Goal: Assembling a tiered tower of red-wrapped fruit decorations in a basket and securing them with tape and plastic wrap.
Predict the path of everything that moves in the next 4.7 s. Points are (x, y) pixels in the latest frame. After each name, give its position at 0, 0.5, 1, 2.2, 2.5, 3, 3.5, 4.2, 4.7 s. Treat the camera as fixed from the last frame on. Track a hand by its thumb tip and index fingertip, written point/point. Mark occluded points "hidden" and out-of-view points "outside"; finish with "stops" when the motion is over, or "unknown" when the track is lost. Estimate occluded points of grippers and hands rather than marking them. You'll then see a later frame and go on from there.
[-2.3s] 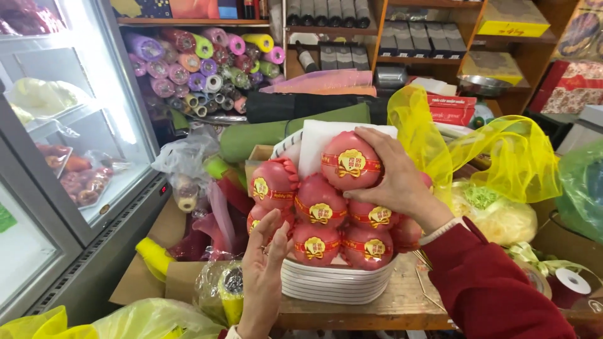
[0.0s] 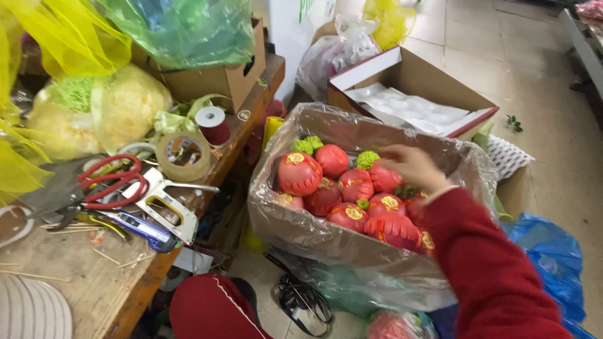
red-wrapped apple with gold label: (418, 208) (420, 205) (324, 253) hidden hidden hidden hidden hidden hidden
wooden toothpick: hidden hidden hidden hidden hidden hidden hidden (121, 272) (89, 263)
right hand: (378, 169)/(379, 153) (420, 225)/(427, 189) (339, 290)/(334, 195) unknown

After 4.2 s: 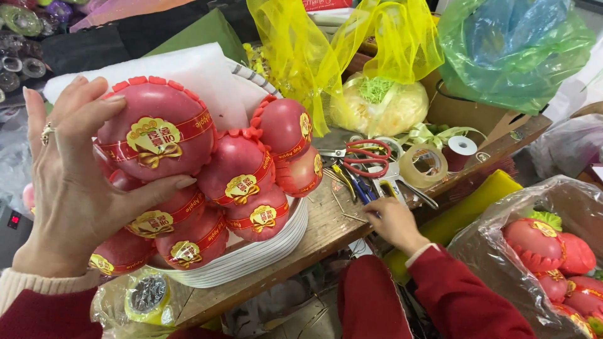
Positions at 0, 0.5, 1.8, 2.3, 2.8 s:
red-wrapped apple with gold label: (155, 130) (154, 133) (138, 144) stops
wooden toothpick: (354, 218) (337, 198) (107, 75) hidden hidden
left hand: (187, 184)/(114, 105) (183, 191)/(109, 109) (177, 191)/(111, 112) stops
right hand: (365, 214)/(364, 212) (342, 204)/(344, 205) (132, 70)/(119, 61) (123, 75)/(121, 74) (123, 76)/(135, 90)

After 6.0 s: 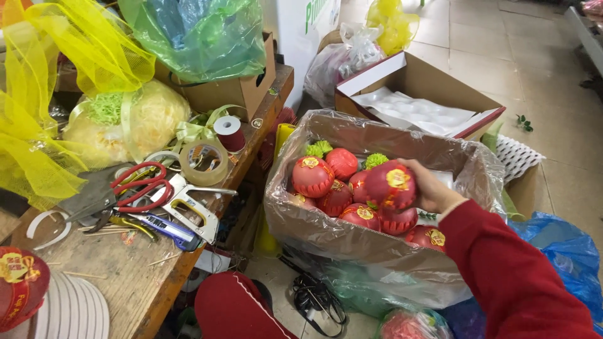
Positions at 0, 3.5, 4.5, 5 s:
red-wrapped apple with gold label: (390, 186) (289, 200) hidden hidden
right hand: (396, 157)/(385, 173) (319, 185)/(270, 181) (129, 323)/(107, 325) unknown

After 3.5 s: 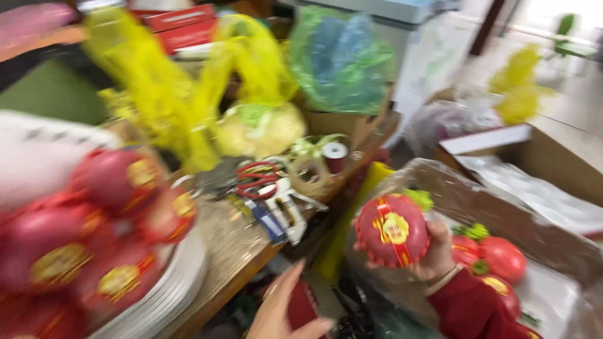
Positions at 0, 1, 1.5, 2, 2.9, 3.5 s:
red-wrapped apple with gold label: (392, 231) outside outside outside outside outside
left hand: (326, 323)/(301, 263) outside outside unknown
right hand: (428, 227)/(377, 208) (224, 282)/(208, 276) unknown

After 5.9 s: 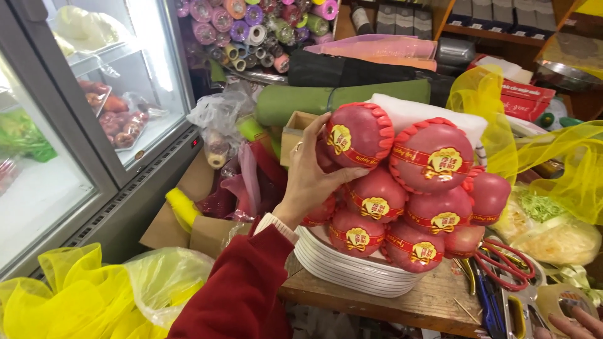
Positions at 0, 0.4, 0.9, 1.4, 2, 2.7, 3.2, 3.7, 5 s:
red-wrapped apple with gold label: (358, 136) (358, 135) (366, 134) (347, 132) (336, 140) (341, 133) (354, 137) (349, 138) (347, 138)
left hand: (364, 172)/(330, 116) (364, 171)/(334, 117) (365, 173)/(345, 119) (348, 171)/(337, 127) (335, 170)/(327, 145) (344, 174)/(318, 123) (360, 171)/(326, 117) (356, 172)/(324, 118) (355, 179)/(320, 118)
right hand: outside/(530, 327) (554, 295)/(567, 286) outside/(537, 334) (449, 275)/(446, 273) (454, 259)/(453, 256) (534, 266)/(519, 245) (468, 93)/(470, 84) (371, 84)/(368, 59) (369, 101)/(368, 108)

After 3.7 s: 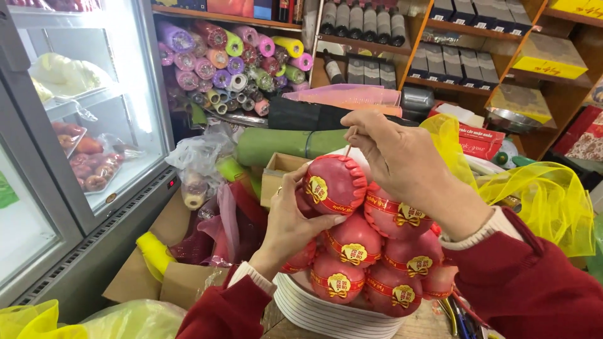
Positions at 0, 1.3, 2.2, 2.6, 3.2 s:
right hand: (353, 139)/(351, 120) (351, 152)/(351, 158) (351, 154)/(360, 158) (352, 158)/(355, 148) (347, 157)/(350, 145)

